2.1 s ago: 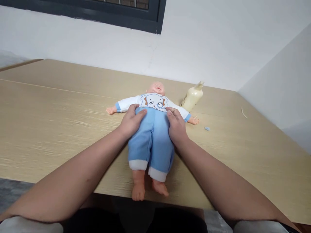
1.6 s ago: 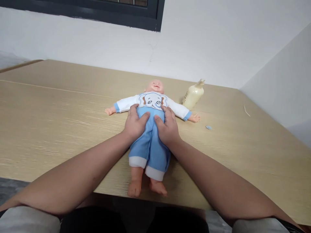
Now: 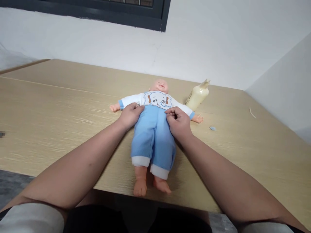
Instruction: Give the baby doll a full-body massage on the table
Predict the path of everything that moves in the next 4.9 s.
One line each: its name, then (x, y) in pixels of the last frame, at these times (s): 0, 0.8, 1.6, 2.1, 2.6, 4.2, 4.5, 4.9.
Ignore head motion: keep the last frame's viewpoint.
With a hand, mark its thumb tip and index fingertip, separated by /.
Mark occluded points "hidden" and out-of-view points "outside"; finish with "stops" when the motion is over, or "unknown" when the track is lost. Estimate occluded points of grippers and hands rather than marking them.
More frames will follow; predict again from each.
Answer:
baby doll in blue and white outfit: (156, 120) (158, 123) (154, 132) (155, 133) (155, 130) (154, 126) stops
left hand: (144, 107)/(137, 113) (145, 107)/(140, 113) (148, 110)/(142, 122) (145, 84)/(146, 87) (157, 92)/(153, 91) (156, 94)/(153, 91) (153, 93)/(153, 91) (156, 93)/(152, 92)
right hand: (169, 117)/(166, 114) (172, 111)/(171, 114) (166, 121)/(168, 122) (172, 90)/(174, 88) (161, 92)/(163, 91) (160, 94)/(163, 92) (163, 94)/(163, 92) (160, 93)/(162, 93)

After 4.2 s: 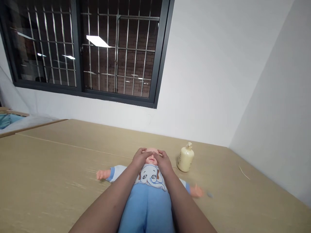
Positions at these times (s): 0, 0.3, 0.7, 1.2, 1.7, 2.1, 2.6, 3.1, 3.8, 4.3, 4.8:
left hand: (151, 153)/(148, 150) (148, 152)/(148, 150) (151, 152)/(148, 150) (149, 152)/(148, 150) (150, 151)/(148, 150) (150, 153)/(148, 149) (149, 151)/(148, 150) (151, 153)/(149, 150) (148, 150)/(147, 151) (151, 162)/(146, 152) (149, 158)/(145, 152)
right hand: (155, 153)/(157, 151) (157, 153)/(157, 150) (154, 153)/(156, 151) (156, 154)/(157, 150) (156, 153)/(157, 151) (154, 155)/(157, 151) (157, 153)/(157, 151) (155, 153)/(156, 151) (158, 151)/(158, 152) (150, 164)/(157, 151) (156, 160)/(157, 152)

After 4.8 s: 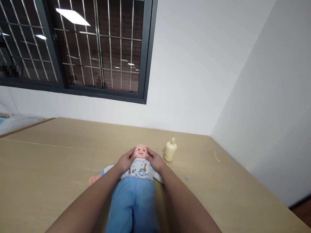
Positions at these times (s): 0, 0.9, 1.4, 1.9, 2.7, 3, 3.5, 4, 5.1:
baby doll in blue and white outfit: (137, 184) (136, 182) (137, 181) (138, 178) (139, 173) (139, 174) (139, 172) (140, 172) (140, 169)
right hand: (144, 156)/(146, 148) (144, 158)/(146, 149) (140, 161)/(143, 149) (144, 157)/(145, 150) (144, 158)/(143, 153) (143, 161)/(144, 154) (146, 157)/(144, 153) (143, 161)/(144, 154) (143, 160)/(144, 154)

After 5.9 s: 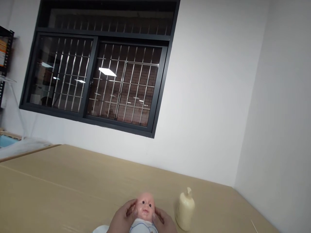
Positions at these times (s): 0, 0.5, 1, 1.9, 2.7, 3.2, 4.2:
baby doll in blue and white outfit: (144, 227) (142, 226) (141, 225) outside outside outside outside

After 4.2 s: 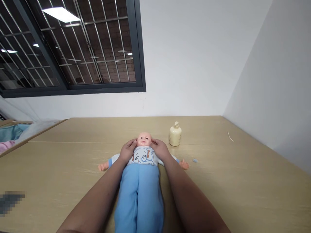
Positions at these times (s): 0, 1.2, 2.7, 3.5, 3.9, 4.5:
left hand: (138, 141)/(139, 141) (168, 121)/(175, 124) (128, 132)/(139, 131) (122, 132)/(133, 130) (122, 131)/(136, 130) (123, 131)/(137, 131)
right hand: (149, 143)/(148, 141) (176, 135)/(173, 123) (127, 165)/(130, 142) (116, 180)/(123, 148) (118, 163)/(127, 141) (118, 167)/(126, 141)

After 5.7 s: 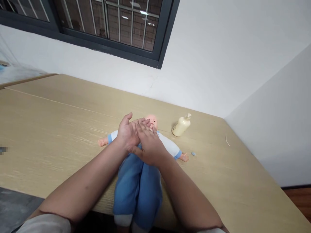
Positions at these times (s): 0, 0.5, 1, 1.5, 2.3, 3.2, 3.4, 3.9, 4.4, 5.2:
baby doll in blue and white outfit: (141, 162) (141, 159) (147, 159) (147, 160) (145, 163) (152, 163) (150, 160) (148, 161) (144, 161) (147, 159)
left hand: (133, 114)/(146, 117) (142, 134)/(139, 124) (154, 151)/(155, 135) (152, 150)/(145, 129) (148, 155)/(143, 129) (145, 183)/(162, 156) (144, 171)/(157, 140) (140, 163)/(141, 130) (138, 162)/(141, 130) (141, 163)/(141, 130)
right hand: (127, 147)/(137, 124) (134, 156)/(143, 132) (148, 159)/(160, 139) (148, 159)/(160, 138) (138, 155)/(147, 134) (150, 162)/(160, 138) (150, 162)/(161, 138) (148, 173)/(150, 147) (131, 182)/(132, 152) (148, 156)/(160, 136)

